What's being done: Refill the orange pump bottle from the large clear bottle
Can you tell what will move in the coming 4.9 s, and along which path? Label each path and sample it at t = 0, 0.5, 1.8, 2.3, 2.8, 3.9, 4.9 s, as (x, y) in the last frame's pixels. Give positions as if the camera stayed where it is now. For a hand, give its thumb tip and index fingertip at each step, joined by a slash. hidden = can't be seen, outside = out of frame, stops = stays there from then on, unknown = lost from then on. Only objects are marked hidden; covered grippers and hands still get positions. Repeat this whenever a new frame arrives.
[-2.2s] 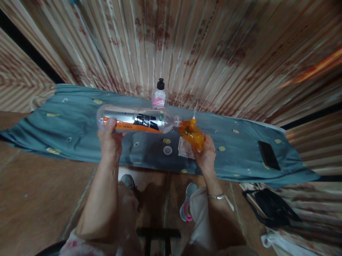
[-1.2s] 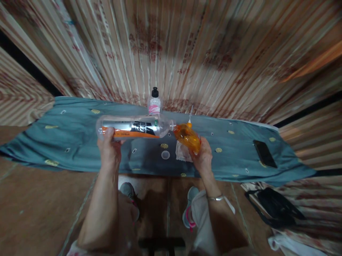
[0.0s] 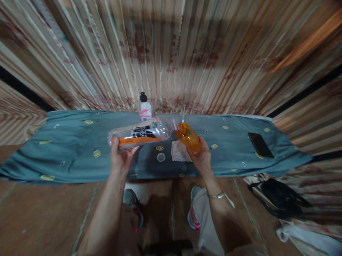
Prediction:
large clear bottle with orange and silver label: (140, 134) (143, 133) (146, 133) (143, 134) (133, 134) (126, 132) (124, 132)
left hand: (118, 134)/(124, 134) (117, 134)/(125, 134) (121, 136)/(128, 134) (123, 142)/(125, 137) (113, 141)/(113, 135) (103, 141)/(103, 133) (104, 140)/(103, 134)

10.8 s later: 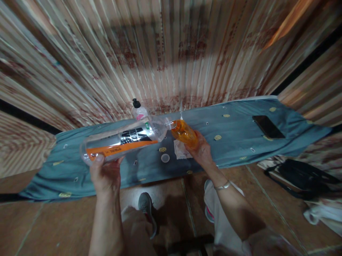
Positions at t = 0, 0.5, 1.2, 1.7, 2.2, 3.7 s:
left hand: (106, 152)/(108, 148) (105, 152)/(106, 146) (106, 152)/(103, 141) (106, 152)/(104, 143) stops

